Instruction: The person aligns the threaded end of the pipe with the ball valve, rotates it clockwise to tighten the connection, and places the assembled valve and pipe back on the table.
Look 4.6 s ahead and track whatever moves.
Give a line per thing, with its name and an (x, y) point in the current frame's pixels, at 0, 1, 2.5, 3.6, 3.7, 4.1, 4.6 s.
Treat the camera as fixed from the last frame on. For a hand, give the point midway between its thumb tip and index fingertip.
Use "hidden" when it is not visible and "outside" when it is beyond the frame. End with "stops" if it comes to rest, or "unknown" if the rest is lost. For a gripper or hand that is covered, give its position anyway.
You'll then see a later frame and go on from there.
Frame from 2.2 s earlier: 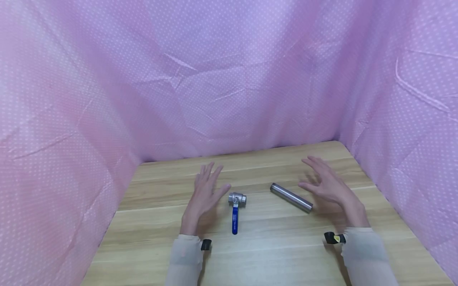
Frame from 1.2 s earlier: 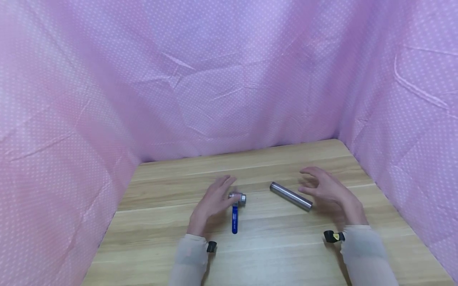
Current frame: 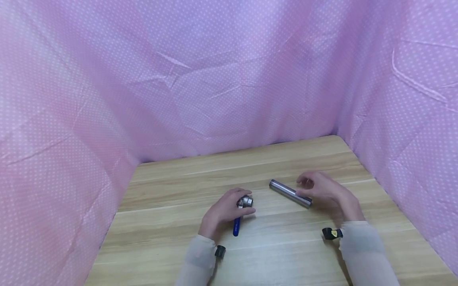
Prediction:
steel ball valve with blue handle: (243, 203) (240, 202) (233, 181) (230, 176) (230, 176) (232, 177) (233, 178)
threaded steel pipe: (291, 193) (290, 192) (290, 172) (281, 169) (280, 169) (278, 171) (277, 172)
left hand: (252, 203) (245, 202) (233, 180) (230, 176) (230, 176) (232, 178) (235, 179)
right hand: (296, 191) (299, 201) (297, 175) (292, 173) (292, 174) (290, 175) (288, 175)

